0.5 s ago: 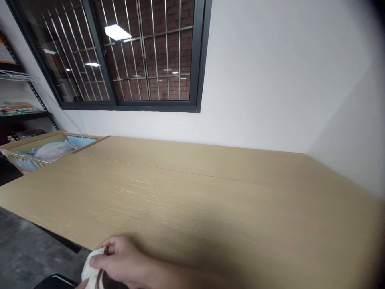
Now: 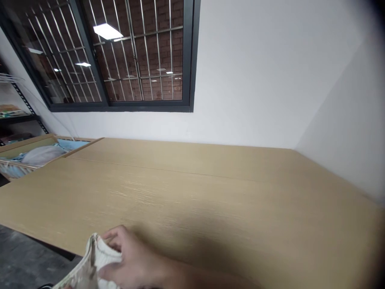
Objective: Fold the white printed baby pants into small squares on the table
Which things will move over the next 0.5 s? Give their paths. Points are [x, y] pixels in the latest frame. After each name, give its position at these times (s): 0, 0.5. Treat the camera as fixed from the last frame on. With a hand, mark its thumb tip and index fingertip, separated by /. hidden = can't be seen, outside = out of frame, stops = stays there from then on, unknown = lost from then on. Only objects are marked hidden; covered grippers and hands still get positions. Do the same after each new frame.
white printed baby pants: [90, 266] [163, 231]
right hand: [94, 286]/[103, 239] [188, 196]/[188, 190]

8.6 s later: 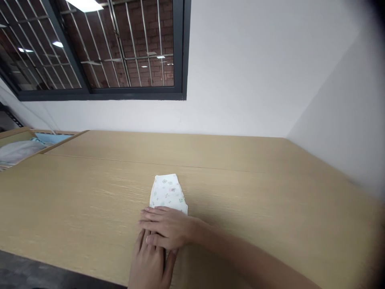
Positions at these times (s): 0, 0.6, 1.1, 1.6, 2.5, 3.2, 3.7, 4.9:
white printed baby pants: [168, 201] [167, 201] [167, 198] [166, 188] [166, 180] [166, 183] [166, 182] [177, 188]
left hand: [171, 249]/[167, 234] [170, 243]/[164, 221] [155, 222]/[161, 219] [158, 198]/[158, 196] [165, 180]/[159, 167] [158, 184]/[154, 172] [165, 193]/[164, 180] [179, 213]/[181, 204]
right hand: [147, 243]/[137, 226] [160, 192]/[154, 181] [174, 197]/[172, 193] [178, 194]/[176, 195] [170, 179]/[167, 167] [175, 179]/[173, 169] [176, 191]/[170, 177] [162, 194]/[155, 191]

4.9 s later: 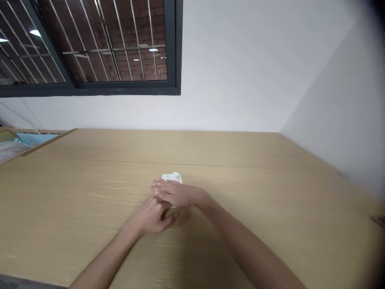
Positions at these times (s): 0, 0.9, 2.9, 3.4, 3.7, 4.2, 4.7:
white printed baby pants: [172, 188] [172, 190] outside outside outside [161, 218] [167, 209]
right hand: [157, 195]/[149, 192] [174, 178]/[171, 169] outside outside [122, 244]/[121, 229] [190, 171]/[184, 168] [188, 166]/[184, 165]

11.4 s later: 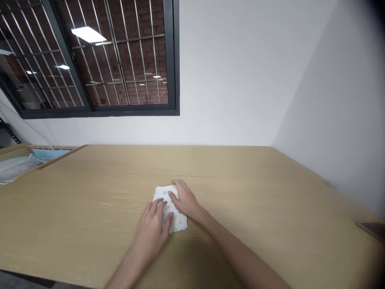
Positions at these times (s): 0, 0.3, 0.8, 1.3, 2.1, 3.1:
white printed baby pants: [170, 208] [168, 209] [168, 212] [168, 211] [165, 199] [166, 195]
left hand: [169, 212]/[168, 202] [172, 255]/[167, 242] [171, 253]/[167, 232] [152, 234]/[160, 229] [156, 209]/[156, 204] [173, 195]/[167, 183]
right hand: [171, 193]/[169, 184] [146, 245]/[136, 231] [160, 207]/[153, 196] [171, 203]/[166, 197] [177, 196]/[177, 200] [164, 204]/[160, 188]

